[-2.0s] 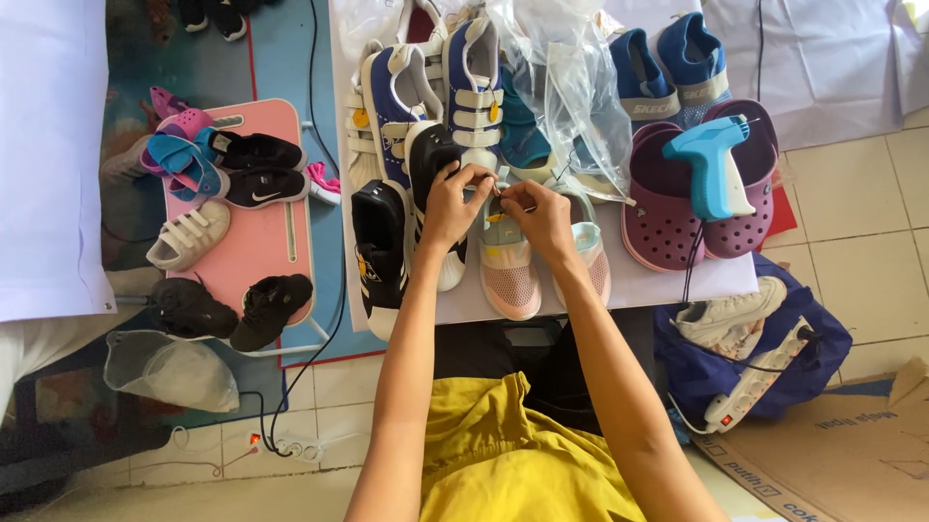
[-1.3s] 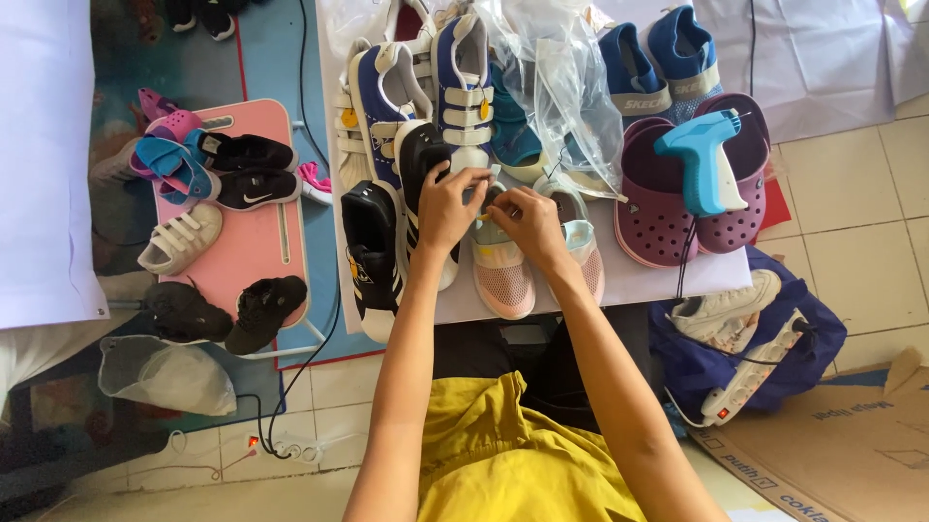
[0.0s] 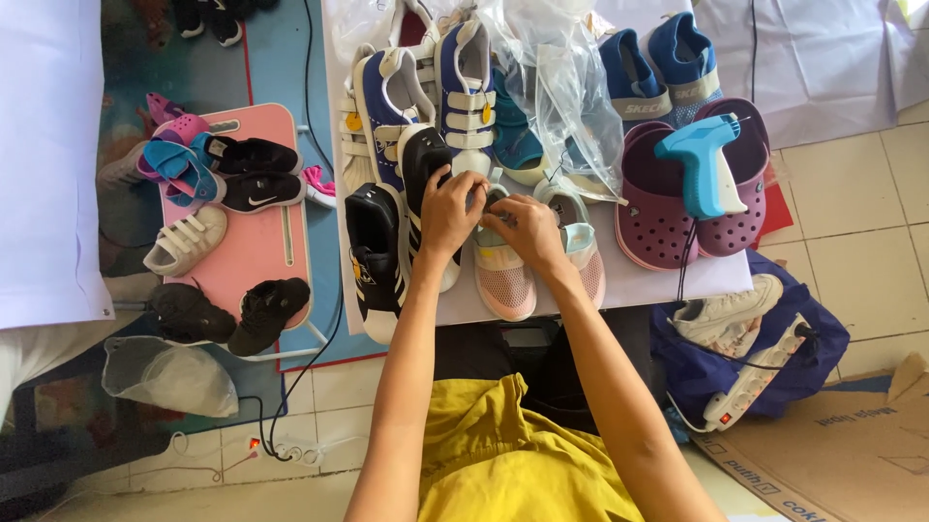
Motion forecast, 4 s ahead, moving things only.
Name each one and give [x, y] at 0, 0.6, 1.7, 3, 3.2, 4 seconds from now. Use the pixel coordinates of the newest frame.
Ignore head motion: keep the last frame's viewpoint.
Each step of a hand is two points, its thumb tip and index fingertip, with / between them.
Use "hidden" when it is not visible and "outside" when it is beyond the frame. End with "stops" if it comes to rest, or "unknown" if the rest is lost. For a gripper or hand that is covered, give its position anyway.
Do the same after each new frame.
left hand: [484, 185]/[485, 187] [482, 201]/[489, 198] [492, 189]/[486, 189] [501, 180]/[493, 179] [498, 177]/[494, 176] [494, 228]/[492, 219]
right hand: [485, 217]/[492, 212] [496, 216]/[494, 207] [500, 210]/[495, 200] [493, 213]/[501, 202] [500, 209]/[499, 200] [505, 210]/[500, 203]

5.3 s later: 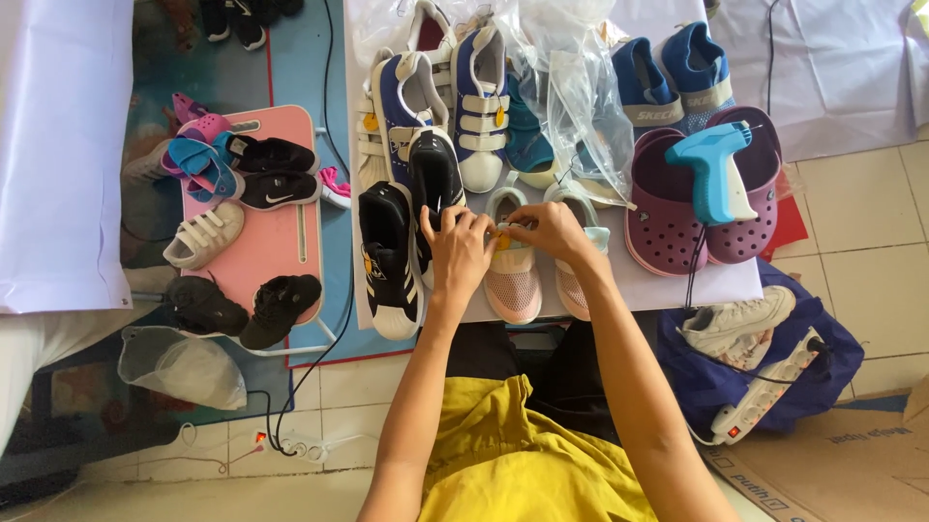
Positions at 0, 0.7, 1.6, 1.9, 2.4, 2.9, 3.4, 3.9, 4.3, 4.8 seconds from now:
pink and mint mesh sneaker: [511, 264] [511, 255] [548, 120] stops
pink and mint mesh sneaker: [584, 261] [584, 261] [584, 261] [584, 261] [550, 267] [538, 365] [535, 392] [539, 400] [536, 396] [537, 387]
left hand: [498, 236]/[490, 231] [473, 308]/[472, 300] [510, 336]/[513, 326] [508, 331]/[514, 325] [507, 279]/[518, 264] [508, 330]/[522, 330] [514, 361]/[524, 350] [532, 339]/[545, 325] [531, 356]/[528, 347] [520, 327]/[516, 326]
right hand: [508, 233]/[510, 222] [515, 243]/[514, 231] [572, 104]/[578, 47] [596, 235]/[601, 203] [560, 287]/[562, 280] [532, 359]/[530, 354] [534, 388]/[531, 379] [553, 394]/[547, 382] [553, 383]/[545, 368] [530, 346]/[531, 321]

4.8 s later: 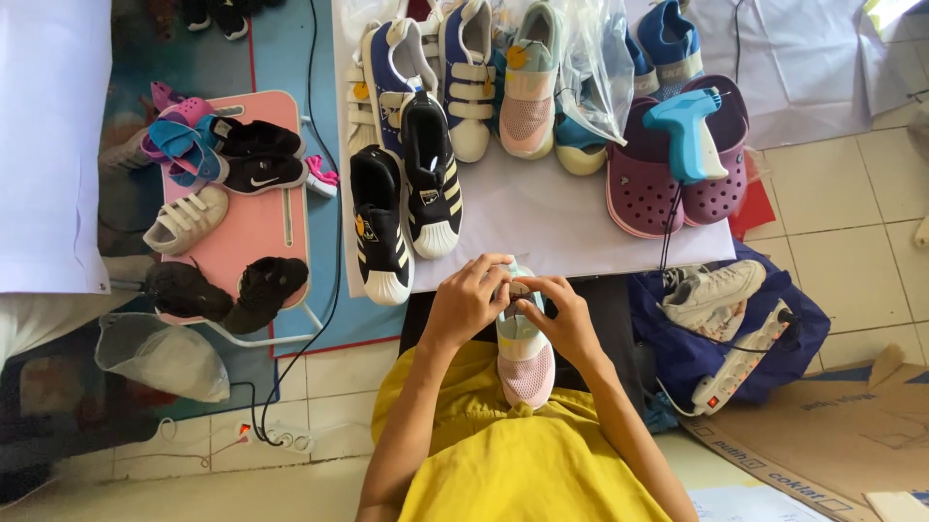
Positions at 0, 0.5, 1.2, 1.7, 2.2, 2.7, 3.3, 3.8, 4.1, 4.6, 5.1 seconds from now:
left hand: [506, 283]/[503, 282] [499, 288]/[500, 292] [493, 272]/[494, 271] [490, 274]/[491, 276] [491, 270]/[503, 258] [526, 297]/[532, 292] [511, 326]/[510, 300] [501, 295]/[508, 283] [515, 282]/[508, 275] [535, 275]/[529, 270] [519, 267]/[523, 266]
right hand: [516, 303]/[517, 279] [524, 301]/[525, 294] [544, 270]/[535, 269] [550, 277]/[549, 268] [561, 278]/[563, 268] [565, 275]/[560, 268] [527, 270]/[517, 264] [510, 259]/[508, 254] [516, 261]/[514, 257] [520, 256]/[520, 250] [528, 269]/[521, 259]

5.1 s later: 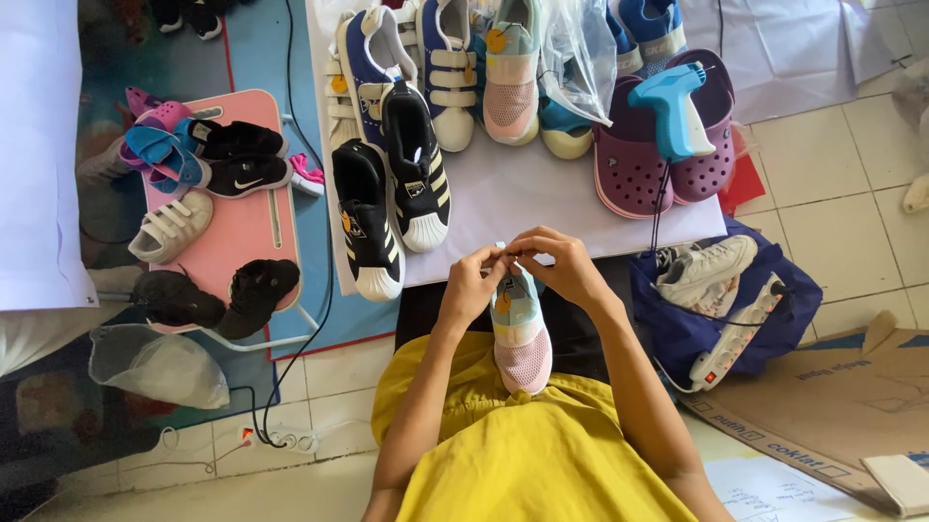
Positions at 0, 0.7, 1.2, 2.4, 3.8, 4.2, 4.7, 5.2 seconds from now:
pink and mint mesh sneaker: [520, 329] [519, 329] [520, 330] [520, 325] [519, 313] [530, 205] [491, 162] [474, 123]
left hand: [508, 257]/[512, 257] [520, 271]/[512, 266] [497, 257]/[496, 263] [510, 293]/[507, 288] [498, 271]/[502, 271] [453, 252]/[464, 237] [507, 288]/[520, 285] [506, 288]/[517, 288]
right hand: [517, 259]/[509, 250] [524, 257]/[526, 256] [508, 279]/[508, 268] [518, 314]/[516, 292] [521, 301]/[521, 289] [541, 196]/[547, 188] [493, 140]/[497, 131] [469, 135]/[466, 98]

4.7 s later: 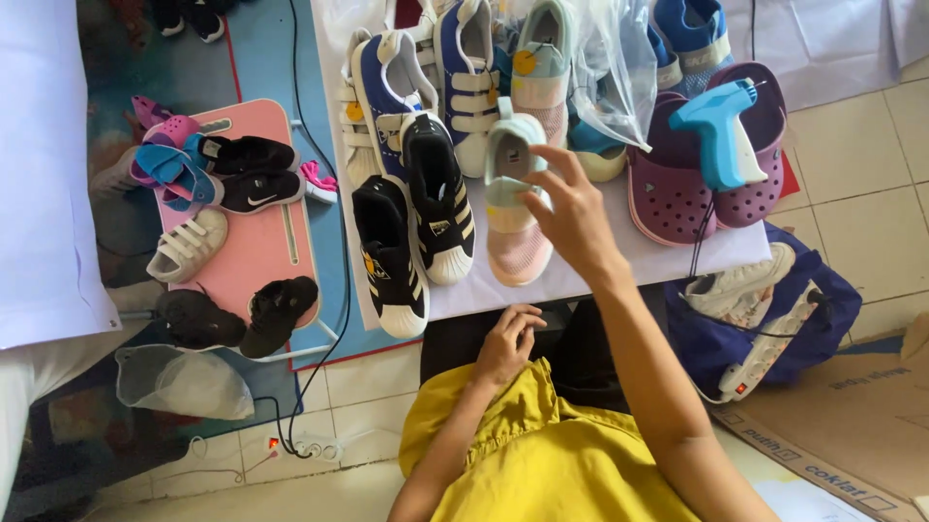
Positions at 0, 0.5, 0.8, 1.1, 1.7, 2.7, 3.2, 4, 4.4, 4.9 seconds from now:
pink and mint mesh sneaker: [515, 202] [496, 155] [485, 173] stops
pair of blue Skechers shoes: [688, 45] [688, 45] [688, 45] [686, 27] [671, 43] outside [587, 241] [553, 266] stops
left hand: [532, 326]/[545, 323] [531, 326]/[543, 327] [532, 329]/[543, 326] [538, 329]/[546, 325] [544, 340]/[550, 340] [547, 353]/[553, 355] [547, 357]/[554, 359] [550, 364]/[556, 366] [550, 361]/[555, 365] [547, 360]/[550, 362]
right hand: [521, 191]/[526, 182] [494, 179]/[491, 144] [651, 79]/[647, 74] [661, 69]/[661, 40] [655, 71]/[664, 61] outside [607, 237]/[608, 223] [546, 256]/[552, 243] stops

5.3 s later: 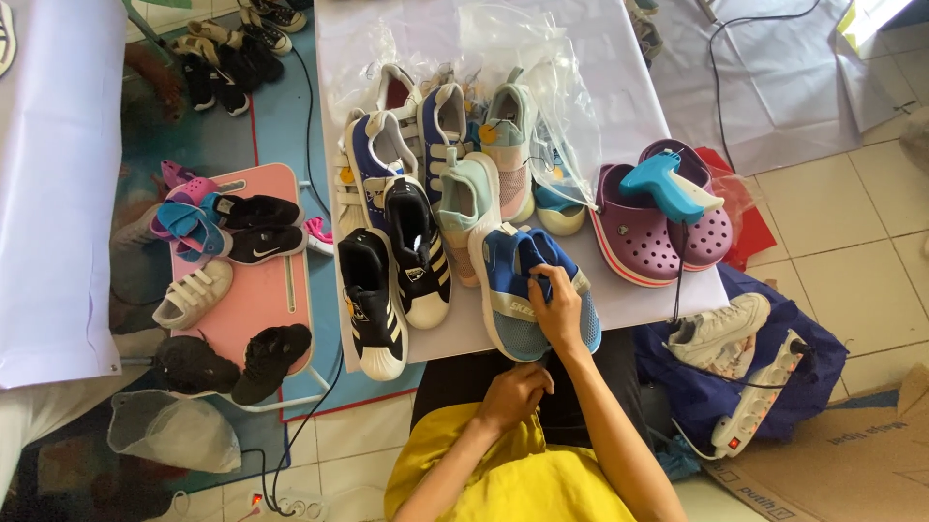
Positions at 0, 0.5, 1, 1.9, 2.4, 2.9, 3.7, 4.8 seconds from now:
left hand: [541, 386]/[548, 390] [543, 331]/[520, 286] [530, 325]/[520, 291] [527, 326]/[521, 290] [526, 326]/[520, 290] [523, 324]/[519, 297] [521, 316]/[521, 305] [518, 324]/[517, 307]

